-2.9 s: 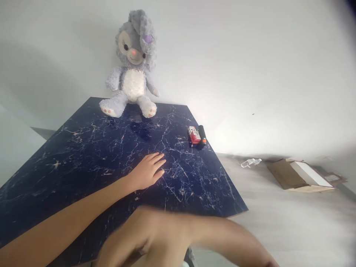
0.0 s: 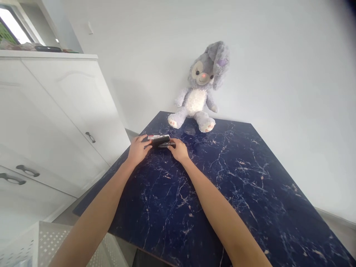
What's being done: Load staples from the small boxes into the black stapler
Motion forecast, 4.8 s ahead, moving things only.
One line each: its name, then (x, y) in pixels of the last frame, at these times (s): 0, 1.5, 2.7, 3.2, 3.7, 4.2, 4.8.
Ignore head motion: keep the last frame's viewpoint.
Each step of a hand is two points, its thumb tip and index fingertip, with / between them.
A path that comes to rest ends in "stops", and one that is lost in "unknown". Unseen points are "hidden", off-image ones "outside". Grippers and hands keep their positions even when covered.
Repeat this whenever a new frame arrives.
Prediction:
red and white staple box: (152, 138) (142, 137) (144, 133) (178, 158) (189, 174) (189, 170) (190, 174)
left hand: (150, 145)/(152, 142) (136, 136)/(138, 137) (137, 132)/(137, 133) (176, 154)/(174, 157) (184, 177)/(185, 172) (187, 175)/(184, 166) (187, 177)/(185, 171)
right hand: (169, 146)/(169, 141) (175, 146)/(173, 144) (183, 139)/(184, 139) (191, 167)/(189, 163) (202, 177)/(201, 174) (195, 181)/(194, 173) (197, 183)/(193, 172)

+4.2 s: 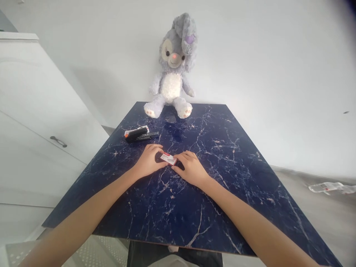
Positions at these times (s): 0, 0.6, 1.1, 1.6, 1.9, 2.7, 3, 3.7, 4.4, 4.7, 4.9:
black stapler with orange button: (139, 135) (139, 135) (139, 135) (139, 135) (139, 135) (139, 135) (141, 134) (160, 147) (156, 149) stops
white staple box with black picture: (144, 127) (144, 127) (144, 127) (144, 127) (144, 127) (144, 127) (144, 127) (158, 138) stops
left hand: (167, 164)/(163, 156) (166, 166)/(164, 160) (165, 164)/(167, 160) (160, 161)/(161, 158) (161, 163)/(162, 154) (162, 164)/(162, 155) (137, 134)/(137, 128) (152, 143)/(155, 142) (175, 170)/(179, 158) (173, 169)/(177, 153) (173, 170)/(176, 154)
right hand: (174, 167)/(173, 160) (176, 170)/(171, 160) (175, 168)/(173, 158) (175, 169)/(173, 159) (178, 168)/(175, 157) (183, 161)/(180, 159) (186, 162)/(183, 160) (188, 159)/(186, 156) (185, 159)/(180, 157) (182, 165)/(173, 162) (182, 165)/(173, 162)

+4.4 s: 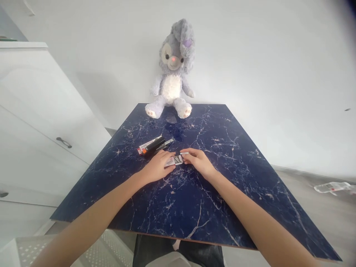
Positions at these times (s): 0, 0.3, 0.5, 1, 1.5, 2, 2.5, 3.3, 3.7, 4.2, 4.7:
red and white staple box: (173, 160) (170, 162) (169, 161) (169, 160) (169, 162) (169, 164) (168, 159) (151, 147) (145, 142) (127, 141) (152, 149)
left hand: (175, 166)/(179, 155) (173, 165)/(177, 150) (173, 166)/(176, 150) (173, 165)/(176, 151) (172, 166)/(177, 155) (172, 168)/(178, 157) (173, 163)/(177, 153) (146, 144)/(149, 145) (144, 141)/(144, 140) (128, 137)/(127, 137) (145, 145)/(148, 146)
right hand: (184, 156)/(179, 154) (181, 161)/(173, 158) (181, 161)/(173, 158) (183, 160)/(176, 161) (181, 162)/(176, 162) (179, 164)/(175, 163) (176, 157)/(175, 156) (172, 168)/(168, 166) (171, 170)/(167, 169) (171, 172)/(166, 172) (170, 173)/(166, 172)

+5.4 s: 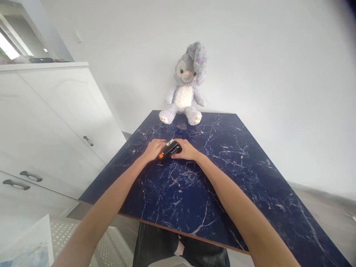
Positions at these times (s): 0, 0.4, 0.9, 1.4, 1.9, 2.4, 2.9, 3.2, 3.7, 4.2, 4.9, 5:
black stapler with orange button: (170, 151) (204, 171) (206, 169) (205, 169) (201, 167) (197, 162) (196, 160) (199, 165) (200, 164) (201, 163) (202, 158) (201, 158)
white staple box with black picture: (170, 142) (203, 162) (195, 146) stops
red and white staple box: hidden (178, 157) (171, 156) (174, 157) (173, 159) (172, 157) (171, 156) (171, 155) (169, 153) (169, 154) stops
red and white staple box: hidden (185, 167) (184, 168) (184, 168) (184, 168) (180, 161) (180, 158) (183, 161) (178, 161) (179, 157) stops
left hand: (163, 143)/(168, 145) (181, 159)/(180, 158) (177, 157)/(176, 156) (176, 159)/(176, 157) (176, 159)/(177, 158) (184, 170)/(187, 158) (188, 169)/(189, 161) (187, 172)/(193, 166) (171, 154)/(173, 151) (177, 161)/(180, 155) (169, 160)/(171, 152) (169, 161)/(170, 155)
right hand: (173, 158)/(172, 143) (212, 175)/(208, 165) (214, 173)/(215, 171) (215, 172)/(214, 169) (205, 170)/(205, 155) (207, 162)/(207, 151) (204, 168)/(206, 153) (203, 173)/(200, 155) (204, 166)/(206, 150) (202, 166)/(207, 165) (208, 161)/(208, 150) (208, 161)/(208, 150)

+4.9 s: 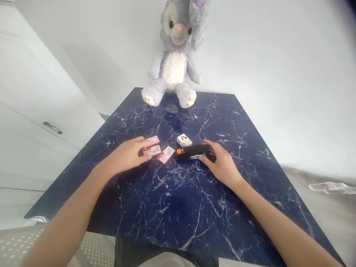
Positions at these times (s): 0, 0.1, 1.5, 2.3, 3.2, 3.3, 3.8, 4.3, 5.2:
red and white staple box: (152, 151) (152, 150) (184, 172) (184, 172) (185, 172) (186, 174) (176, 163) (176, 166) (175, 161)
left hand: (153, 155)/(156, 145) (152, 157)/(154, 147) (169, 163)/(175, 149) (168, 159)/(174, 154) (175, 172)/(182, 163) (176, 175)/(183, 166) (169, 158)/(171, 156) (168, 159)/(171, 157) (168, 157)/(170, 153)
right hand: (202, 156)/(203, 141) (202, 156)/(203, 142) (188, 178)/(185, 170) (189, 178)/(185, 167) (189, 180)/(188, 165) (190, 180)/(187, 166) (192, 173)/(191, 161) (193, 175)/(187, 168) (201, 167)/(201, 167)

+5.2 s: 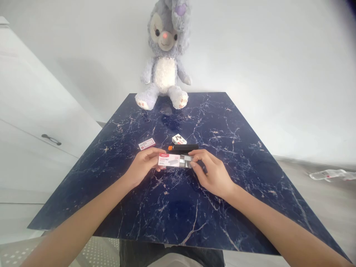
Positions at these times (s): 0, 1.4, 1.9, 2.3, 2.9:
red and white staple box: (170, 160) (171, 171) (175, 182) (172, 173) (169, 176)
silver strip of staples: (188, 158) (184, 169) stops
left hand: (163, 157)/(165, 153) (167, 182)/(175, 161) (175, 194)/(183, 174) (171, 184)/(178, 175) (175, 179)/(179, 172)
right hand: (194, 164)/(194, 164) (189, 174)/(190, 175) (191, 172)/(190, 173) (190, 172)/(188, 168) (187, 175)/(185, 172)

